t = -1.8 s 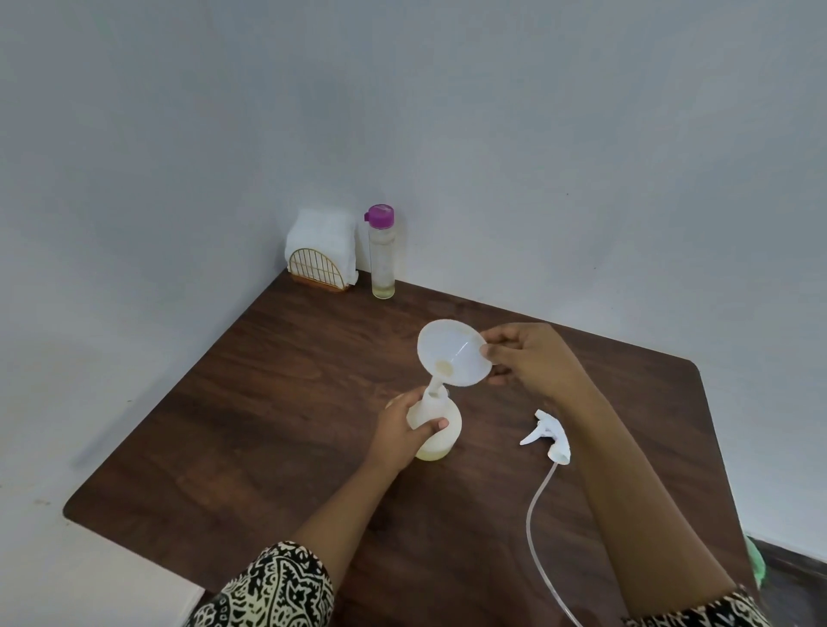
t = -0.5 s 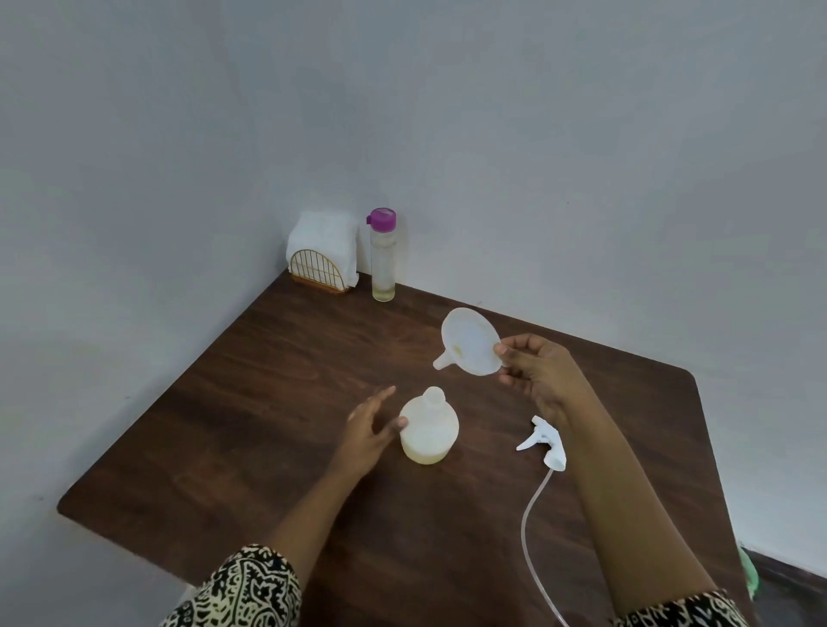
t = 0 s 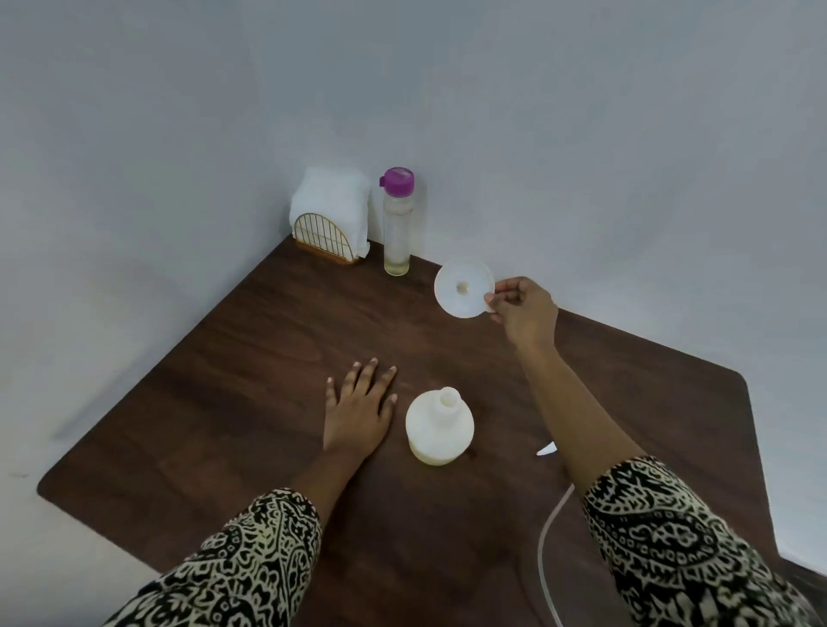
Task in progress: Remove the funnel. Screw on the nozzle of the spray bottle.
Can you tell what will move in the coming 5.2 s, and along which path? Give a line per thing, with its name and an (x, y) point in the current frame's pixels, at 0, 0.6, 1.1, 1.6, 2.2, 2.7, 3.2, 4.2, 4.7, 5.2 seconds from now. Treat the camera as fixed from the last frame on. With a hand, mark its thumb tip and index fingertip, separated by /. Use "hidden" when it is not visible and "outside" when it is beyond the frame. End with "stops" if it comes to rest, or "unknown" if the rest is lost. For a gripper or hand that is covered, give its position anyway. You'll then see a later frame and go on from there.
white plastic funnel: (464, 288) (443, 277) (446, 287) stops
white trigger spray nozzle with tube: (548, 449) hidden hidden hidden (579, 452) (580, 451) (578, 412) (607, 297) (596, 296) (454, 372)
left hand: (394, 393)/(391, 364) (391, 392)/(391, 366) (390, 394)/(390, 368) (392, 394)/(390, 367) (423, 511)/(432, 511) outside (539, 554)/(543, 564) (435, 373)/(443, 371) (456, 423)/(450, 392) (457, 428)/(445, 395)
right hand: (488, 296)/(495, 290) (473, 301)/(465, 295) (448, 295)/(462, 280) (447, 292)/(480, 256) (596, 453)/(608, 471) (569, 464)/(580, 474) (571, 402)/(570, 420) (589, 307)/(585, 314) (572, 333)/(572, 319) (467, 399)/(490, 387)

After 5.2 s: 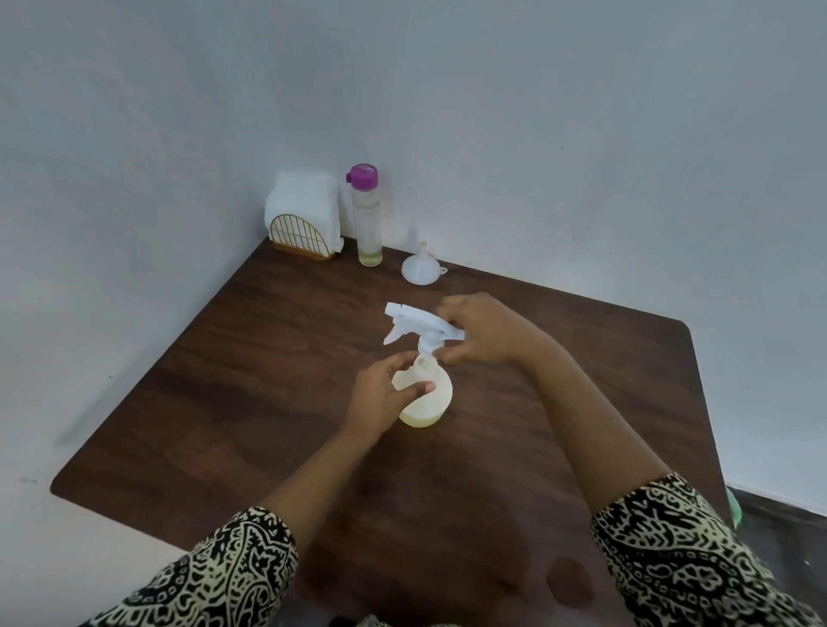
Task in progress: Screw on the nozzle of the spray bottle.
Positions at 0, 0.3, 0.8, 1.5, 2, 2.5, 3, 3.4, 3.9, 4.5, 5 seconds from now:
white trigger spray nozzle with tube: (424, 328) (419, 342) (420, 337) (422, 340) (419, 344) (419, 345) (420, 344) (419, 348) (418, 349) (421, 344) (423, 338)
right hand: (439, 353)/(457, 341) (428, 367)/(441, 358) (411, 355)/(440, 356) (415, 368)/(428, 352) (419, 373)/(426, 357) (408, 384)/(422, 345) (410, 372)/(434, 358) (423, 372)/(421, 357) (417, 373)/(420, 353) (426, 376)/(421, 354) (418, 366)/(424, 348)

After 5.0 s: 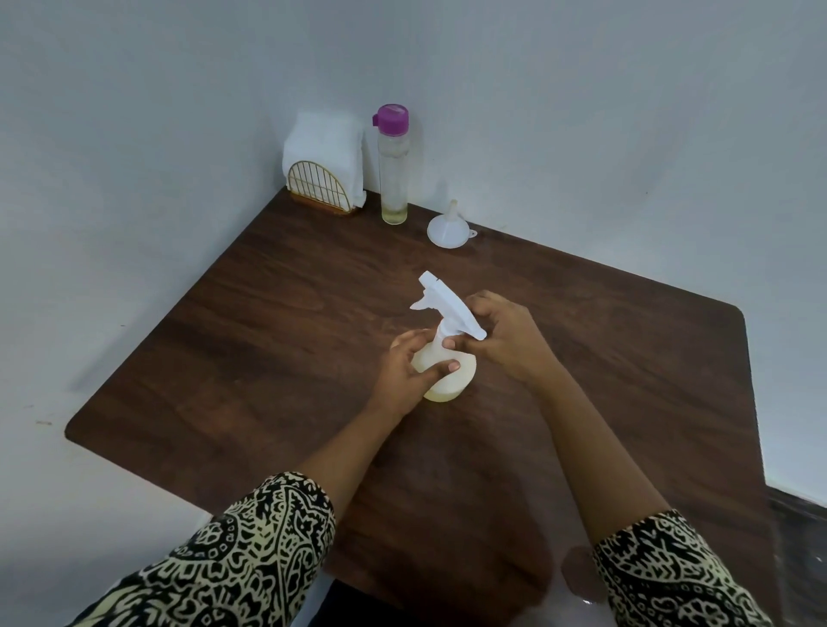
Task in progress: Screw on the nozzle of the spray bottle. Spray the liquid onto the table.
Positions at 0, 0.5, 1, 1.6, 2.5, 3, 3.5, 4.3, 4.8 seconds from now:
translucent spray bottle body: (445, 370) (444, 370) (444, 371) (445, 374) (447, 371) (444, 369) (441, 366) outside outside
white trigger spray nozzle with tube: (450, 308) (446, 316) (445, 313) (456, 311) (463, 311) (453, 310) (450, 307) (625, 501) (751, 624)
left hand: (459, 363)/(444, 338) (459, 363)/(442, 335) (459, 363)/(443, 338) (459, 366)/(447, 343) (460, 361)/(450, 333) (465, 394)/(448, 336) (462, 384)/(448, 339) (509, 600)/(502, 545) (488, 550)/(457, 494)
right hand: (443, 339)/(450, 319) (451, 342)/(454, 327) (450, 346)/(453, 333) (431, 341)/(455, 325) (452, 341)/(451, 325) (447, 342)/(439, 322) (434, 335)/(450, 327) (570, 556)/(562, 502) outside

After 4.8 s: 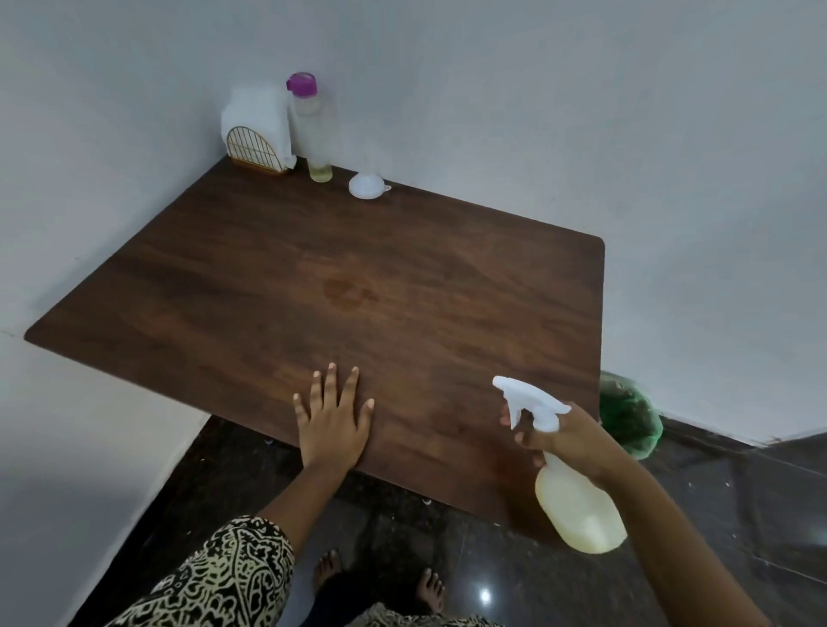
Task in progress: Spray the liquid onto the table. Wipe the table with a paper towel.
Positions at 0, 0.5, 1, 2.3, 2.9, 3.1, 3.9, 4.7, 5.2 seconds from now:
translucent spray bottle body: (578, 505) (587, 507) (593, 516) (440, 247) (350, 114) (361, 137) (360, 104) hidden hidden
white trigger spray nozzle with tube: (531, 402) (535, 400) (538, 405) (475, 248) (424, 161) (432, 169) (419, 126) (412, 117) (412, 117)
left hand: (370, 398)/(352, 368) (369, 399)/(352, 370) (369, 400)/(352, 370) (330, 328)/(316, 305) (315, 252)/(307, 233) (314, 253)/(307, 232) (313, 248)/(307, 234) (263, 138)/(222, 121) (267, 138)/(221, 121)
right hand: (517, 435)/(505, 420) (509, 421)/(500, 397) (512, 423)/(510, 411) (463, 272)/(457, 272) (400, 171)/(416, 168) (406, 209)/(434, 197) (401, 168)/(423, 160) (264, 84)/(262, 78) (256, 78)/(253, 83)

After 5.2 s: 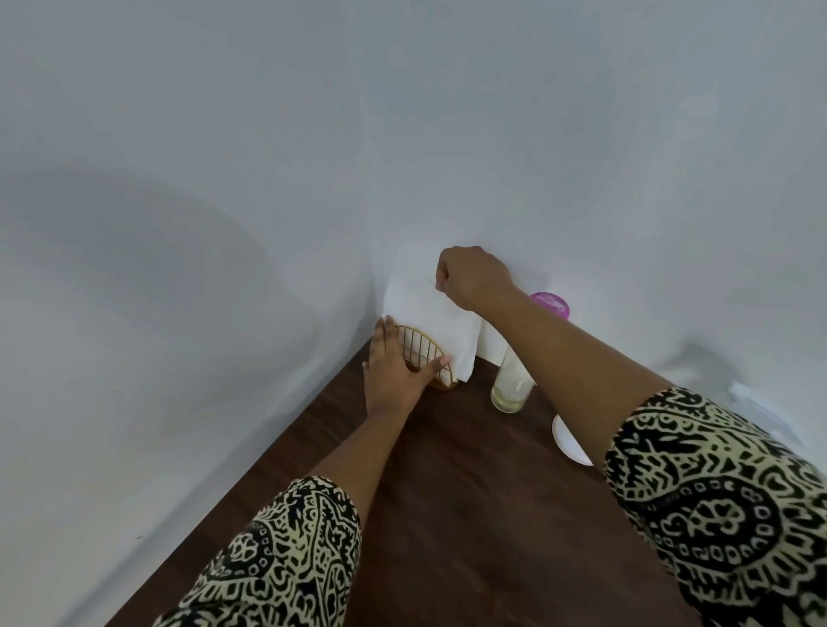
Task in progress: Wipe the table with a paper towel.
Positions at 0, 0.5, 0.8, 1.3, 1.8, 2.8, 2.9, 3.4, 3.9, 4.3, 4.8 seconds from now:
white paper towel sheet: hidden hidden hidden hidden (428, 308) (346, 331) (351, 333) (341, 358) (329, 371) (354, 357) (469, 537)
left hand: (448, 354)/(384, 314) (409, 305)/(371, 274) (406, 298)/(387, 271) (393, 282)/(375, 254) (420, 296)/(420, 289) (315, 299)/(313, 298) (319, 307)/(317, 307) (306, 338)/(305, 339) (300, 333)/(299, 334) (320, 334)/(319, 335) (467, 498)/(478, 499)
right hand: (455, 278)/(445, 280) (455, 277)/(436, 269) (447, 285)/(444, 281) (469, 272)/(461, 280) (457, 272)/(451, 275) (458, 286)/(449, 267) (455, 300)/(445, 278) (414, 406)/(386, 378) (428, 312)/(414, 298) (415, 346)/(427, 342) (498, 558)/(522, 414)

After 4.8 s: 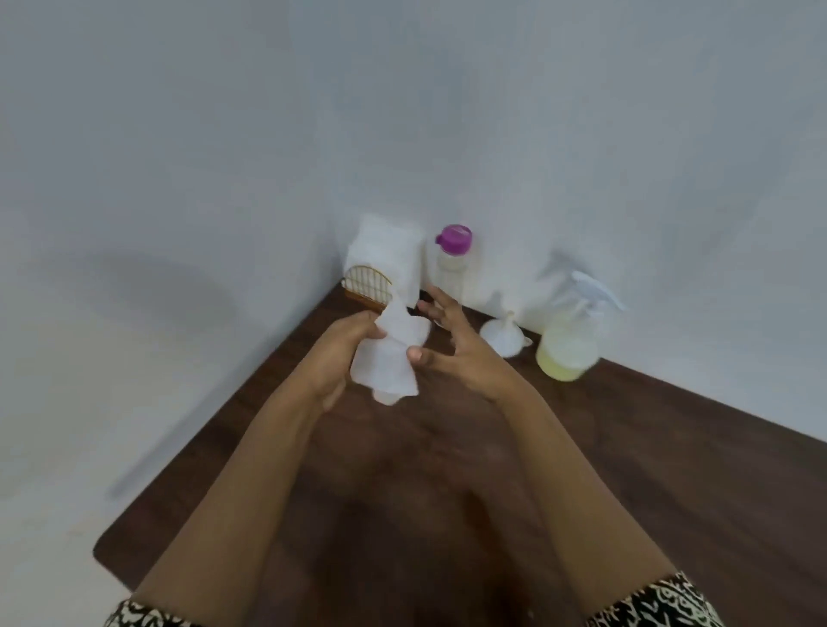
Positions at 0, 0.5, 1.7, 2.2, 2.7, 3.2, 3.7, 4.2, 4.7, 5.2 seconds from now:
white paper towel sheet: (389, 354) outside outside outside outside outside outside outside outside outside
left hand: (385, 329)/(394, 334) outside outside outside outside outside outside (421, 593)/(407, 547) (408, 576)/(398, 534) (408, 576)/(402, 536)
right hand: (401, 353)/(424, 288) outside outside outside outside outside outside outside outside outside

